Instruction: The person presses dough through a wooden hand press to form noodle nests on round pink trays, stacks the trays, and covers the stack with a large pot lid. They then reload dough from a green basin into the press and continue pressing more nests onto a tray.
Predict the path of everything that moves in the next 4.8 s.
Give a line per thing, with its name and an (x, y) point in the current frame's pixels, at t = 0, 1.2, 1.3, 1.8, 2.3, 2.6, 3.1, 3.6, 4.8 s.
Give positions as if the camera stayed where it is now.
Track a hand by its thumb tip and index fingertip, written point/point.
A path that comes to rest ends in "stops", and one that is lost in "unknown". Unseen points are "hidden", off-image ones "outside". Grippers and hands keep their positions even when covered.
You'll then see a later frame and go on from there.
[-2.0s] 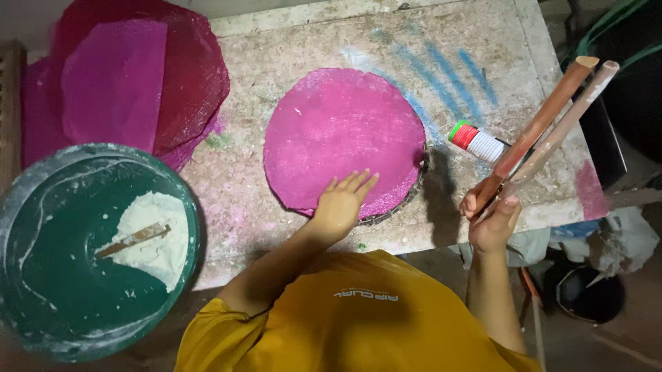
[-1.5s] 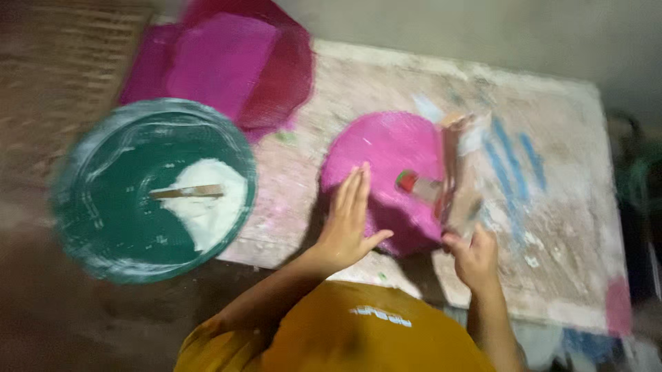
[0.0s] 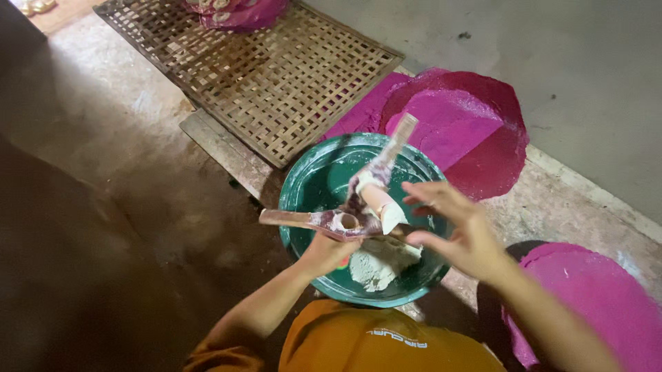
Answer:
wooden hand press: (360, 207) (308, 222) (308, 223) (311, 226) (312, 226) (328, 226) (355, 240) (350, 232) (325, 191)
flat wooden spatula: (405, 230) (359, 212) (361, 215) (376, 214) (383, 254) (410, 251) (376, 250) hidden (380, 215)
left hand: (361, 241)/(361, 230) (326, 223)/(295, 200) (326, 225)/(295, 201) (331, 223)/(300, 202) (330, 223)/(299, 200) (343, 227)/(318, 198) (367, 255)/(368, 219) (359, 244)/(360, 211) (341, 205)/(327, 174)
right hand: (405, 234)/(403, 187) (382, 229)/(381, 218) (385, 227)/(385, 218) (386, 231)/(379, 224) (407, 271)/(384, 261) (442, 254)/(425, 250) (401, 265)/(393, 254) (395, 255)/(390, 246) (390, 233)/(378, 212)

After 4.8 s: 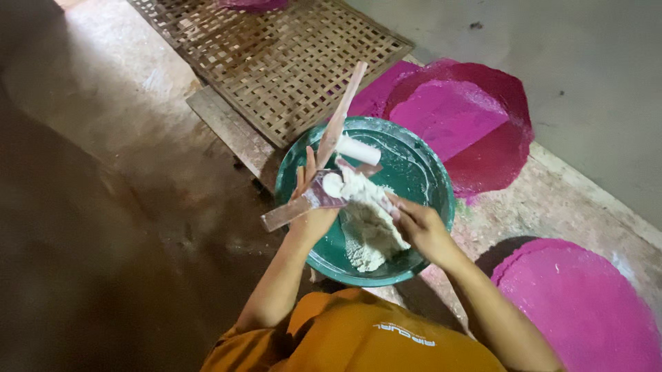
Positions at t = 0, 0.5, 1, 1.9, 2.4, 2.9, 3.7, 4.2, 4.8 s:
wooden hand press: (329, 176) (324, 156) (521, 338) outside outside (592, 371) outside outside outside
flat wooden spatula: (381, 202) (376, 231) (366, 256) stops
white noodle nest: hidden hidden hidden hidden (529, 364) (529, 364) (526, 366) (521, 365) (440, 232)
left hand: (344, 190)/(332, 159) (336, 187)/(339, 178) (505, 352)/(516, 326) (529, 269)/(547, 282) (518, 261)/(529, 276) (532, 263)/(546, 278) outside/(522, 334) (488, 368)/(516, 342) (407, 230)/(430, 218)
right hand: (390, 219)/(380, 198) (399, 229)/(398, 198) outside outside outside outside outside outside outside

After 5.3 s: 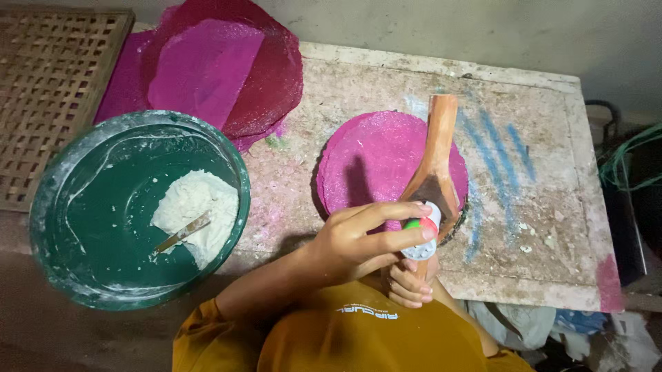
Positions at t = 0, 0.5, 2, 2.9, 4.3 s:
wooden hand press: (431, 191) (439, 201) (380, 193) (385, 183) (368, 161)
left hand: (403, 255)/(425, 235) (409, 254)/(410, 247) (304, 142)/(320, 156) (311, 133)/(331, 144) (284, 124)/(307, 137)
right hand: (421, 245)/(418, 270) (422, 242)/(416, 275) (406, 207)/(419, 235) (411, 197)/(422, 219) (388, 166)/(402, 181)

